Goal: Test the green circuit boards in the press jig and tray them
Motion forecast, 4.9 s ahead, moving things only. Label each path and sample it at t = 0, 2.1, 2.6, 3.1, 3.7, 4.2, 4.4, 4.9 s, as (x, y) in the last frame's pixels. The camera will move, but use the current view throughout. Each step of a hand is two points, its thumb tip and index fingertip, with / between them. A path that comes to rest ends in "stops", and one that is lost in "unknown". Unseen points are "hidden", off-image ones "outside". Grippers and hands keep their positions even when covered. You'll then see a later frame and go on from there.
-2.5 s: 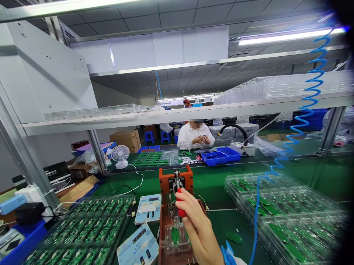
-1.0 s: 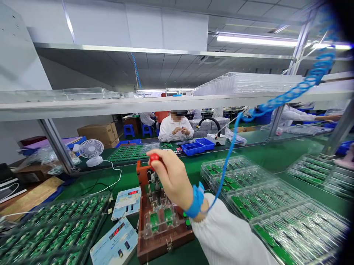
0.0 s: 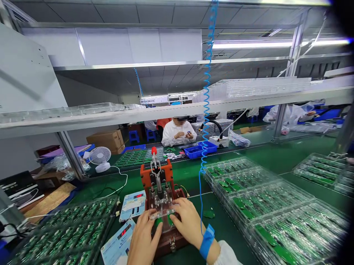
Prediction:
small green circuit board: (159, 222) (254, 202) hidden hidden hidden hidden hidden hidden
small green circuit board: (171, 219) (243, 207) hidden hidden hidden hidden hidden hidden
small green circuit board: hidden outside outside outside (158, 225) stops
small green circuit board: hidden outside outside outside (173, 222) (170, 222) (168, 222) (164, 222)
right hand: (173, 215)/(168, 209) (248, 195)/(250, 195) (237, 255)/(231, 249) outside (174, 227)/(171, 219) (173, 228)/(170, 220) (175, 222)/(172, 215) (158, 143)/(156, 147)

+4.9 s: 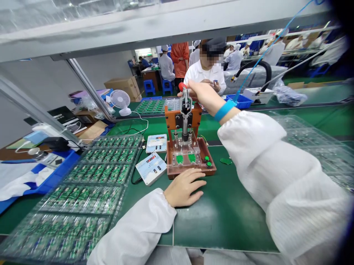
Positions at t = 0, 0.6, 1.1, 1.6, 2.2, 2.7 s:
red-handled press jig lever: (183, 88) (187, 126) (188, 130) (190, 131) stops
left hand: (203, 192)/(206, 185) (203, 191)/(207, 186) (171, 160)/(171, 162) (159, 171)/(160, 148) (155, 170)/(155, 147) (156, 173)/(155, 148)
right hand: (186, 76)/(181, 84) (192, 138)/(180, 129) (190, 146)/(184, 132) stops

